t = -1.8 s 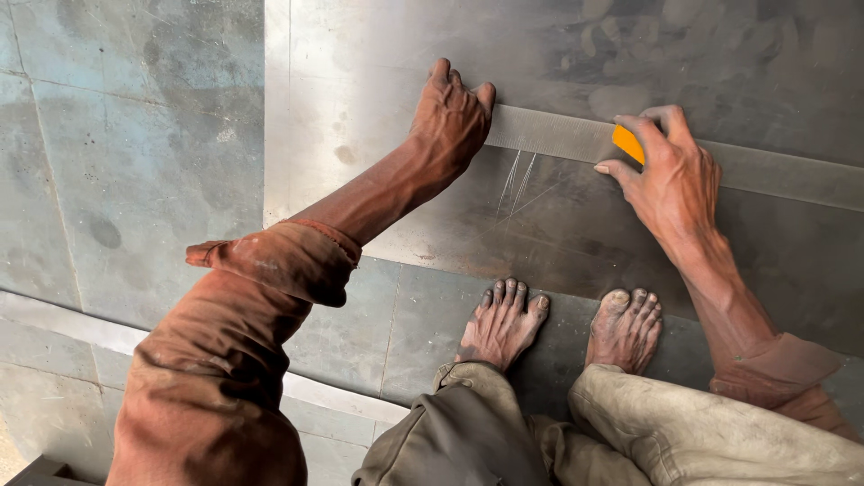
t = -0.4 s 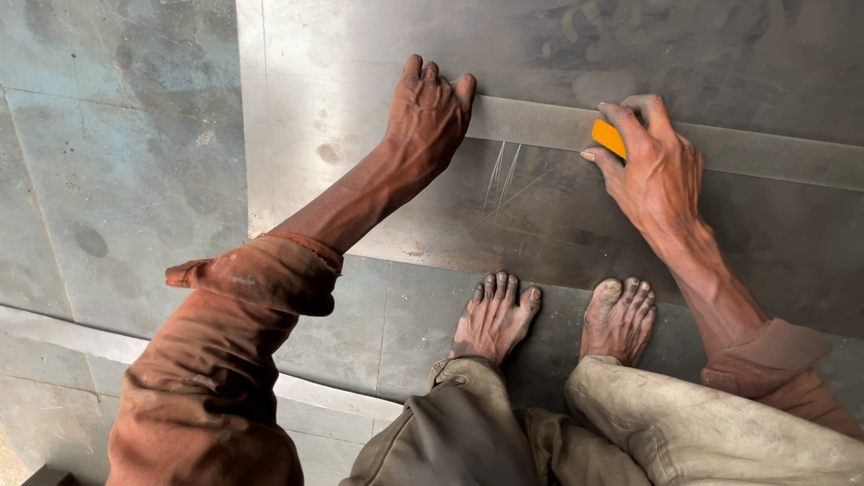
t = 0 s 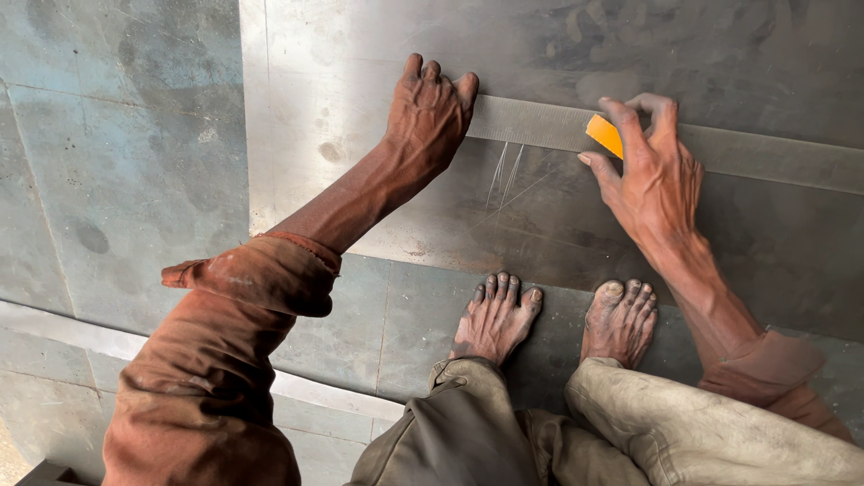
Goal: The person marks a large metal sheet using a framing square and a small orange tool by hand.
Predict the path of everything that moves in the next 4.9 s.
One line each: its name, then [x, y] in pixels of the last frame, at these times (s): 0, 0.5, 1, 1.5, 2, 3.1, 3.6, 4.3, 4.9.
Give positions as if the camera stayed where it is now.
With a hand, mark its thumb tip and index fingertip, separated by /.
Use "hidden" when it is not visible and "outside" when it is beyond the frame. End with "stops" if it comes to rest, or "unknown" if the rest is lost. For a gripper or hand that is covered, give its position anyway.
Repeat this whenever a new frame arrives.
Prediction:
steel framing square: [722, 151] [705, 155] [699, 153] [692, 156] [702, 148] [695, 156] [702, 157] [700, 149] [700, 147]
small orange marking tool: [606, 136] [537, 200] [535, 208] [786, 215] [530, 166] [524, 167] [519, 169] [490, 230] [511, 172]
right hand: [588, 165]/[612, 111] [520, 209]/[524, 182] [520, 219]/[523, 197] [660, 199]/[644, 175] [517, 178]/[521, 153] [516, 181]/[525, 161] [507, 179]/[511, 158] [478, 256]/[475, 238] [502, 194]/[508, 178]

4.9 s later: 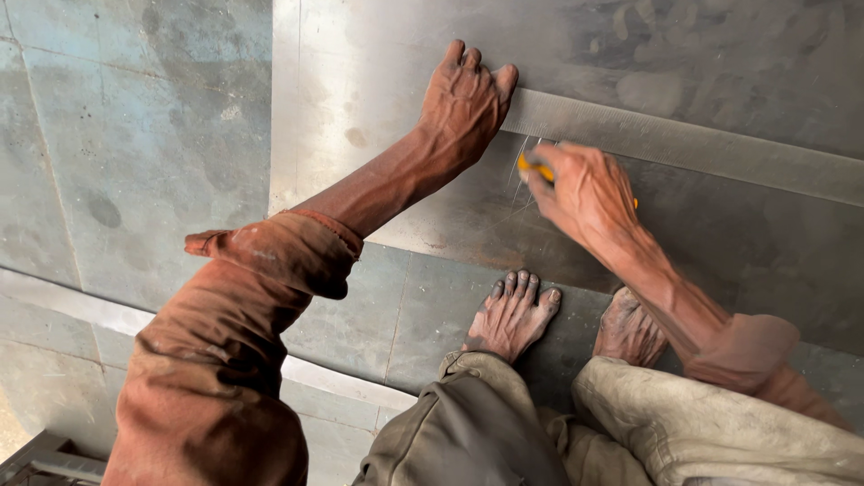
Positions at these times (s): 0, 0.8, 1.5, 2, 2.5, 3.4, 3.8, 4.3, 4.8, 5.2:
steel framing square: [729, 155] [399, 68] [389, 89] [390, 81] [394, 81] [421, 89] [399, 79] [400, 82] [412, 92] [418, 88]
small orange marking tool: [537, 169] [560, 122] [581, 81] [586, 81] [579, 90] [601, 86] [593, 81] [593, 82] [588, 92] [615, 84]
left hand: [486, 103]/[488, 87] [258, 57]/outside [248, 76]/[249, 31] [253, 69]/[253, 18] [268, 71]/[266, 23] [308, 87]/[282, 43] [307, 79]/[287, 26] [306, 87]/[282, 33] [300, 92]/[275, 47] [304, 93]/[276, 52]
right hand: [527, 190]/[533, 175] [574, 86]/[589, 48] [553, 125]/[589, 93] [558, 117]/[597, 93] [562, 131]/[601, 92] [572, 120]/[623, 84] [568, 121]/[611, 83] [568, 127]/[607, 90] [557, 127]/[598, 86] [579, 116]/[616, 85]

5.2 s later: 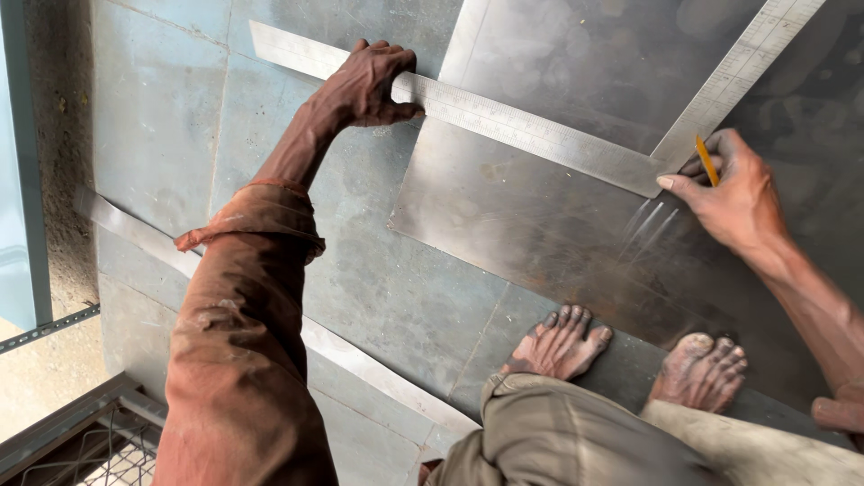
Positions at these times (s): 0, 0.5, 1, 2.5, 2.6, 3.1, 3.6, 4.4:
steel framing square: [520, 130] [384, 168] outside outside outside outside outside outside
small orange marking tool: [706, 161] [808, 106] outside outside outside outside outside outside
left hand: [419, 115]/[407, 78] [328, 256]/[296, 243] [308, 30]/outside outside outside outside outside outside
right hand: [665, 182]/[706, 162] outside outside outside outside outside outside outside

